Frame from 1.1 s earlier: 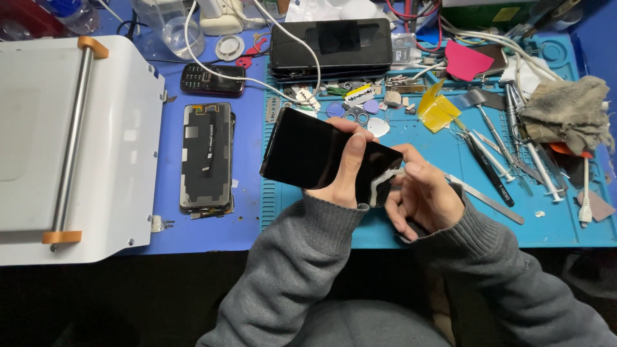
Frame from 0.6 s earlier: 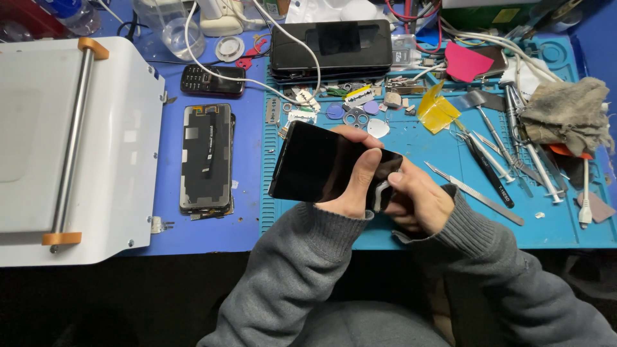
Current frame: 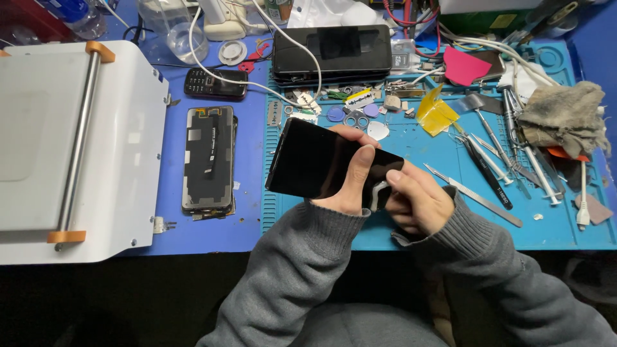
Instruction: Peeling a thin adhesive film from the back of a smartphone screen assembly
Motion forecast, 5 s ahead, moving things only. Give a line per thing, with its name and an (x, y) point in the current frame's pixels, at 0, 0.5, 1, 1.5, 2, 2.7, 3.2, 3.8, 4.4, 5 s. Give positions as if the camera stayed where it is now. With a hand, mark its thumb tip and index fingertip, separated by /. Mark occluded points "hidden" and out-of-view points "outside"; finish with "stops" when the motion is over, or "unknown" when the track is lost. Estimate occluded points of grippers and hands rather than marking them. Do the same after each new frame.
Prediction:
black smartphone screen assembly: (334, 167) (333, 164) (337, 167) (333, 169) (335, 172) (345, 176) (340, 171) (338, 165) (336, 164) (329, 160)
rolled whitish adhesive film: (380, 188) (383, 184) (384, 188) (382, 185) (384, 177) (390, 184) (389, 174) (389, 175) (386, 175) (382, 173)
left hand: (373, 146)/(361, 138) (369, 143)/(361, 137) (373, 144)/(364, 139) (366, 142)/(356, 137) (376, 148)/(352, 137) (395, 162)/(365, 136) (387, 153)/(361, 135) (379, 147)/(355, 132) (372, 143)/(351, 132) (361, 137)/(346, 127)
right hand: (392, 172)/(381, 177) (409, 177)/(380, 173) (398, 179)/(386, 175) (396, 172)/(378, 174) (402, 167)/(381, 174) (405, 156)/(377, 186) (378, 174)/(378, 198) (393, 171)/(369, 192) (381, 181)/(382, 202) (388, 181)/(376, 189)

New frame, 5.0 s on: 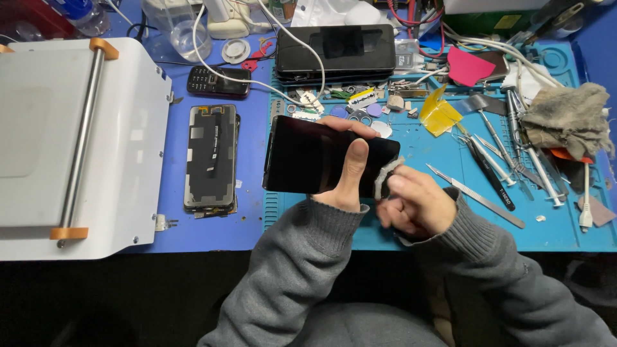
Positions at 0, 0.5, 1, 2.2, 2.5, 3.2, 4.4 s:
left hand: (363, 137)/(349, 126) (365, 137)/(352, 129) (380, 143)/(359, 133) (383, 148)/(359, 134) (367, 136)/(348, 130) (367, 137)/(349, 128) (369, 141)/(341, 124)
right hand: (390, 181)/(378, 189) (384, 183)/(380, 206) (374, 185)/(377, 209) (374, 181)/(385, 215) (380, 184)/(383, 214) (383, 190)/(381, 220) (371, 194)/(384, 217)

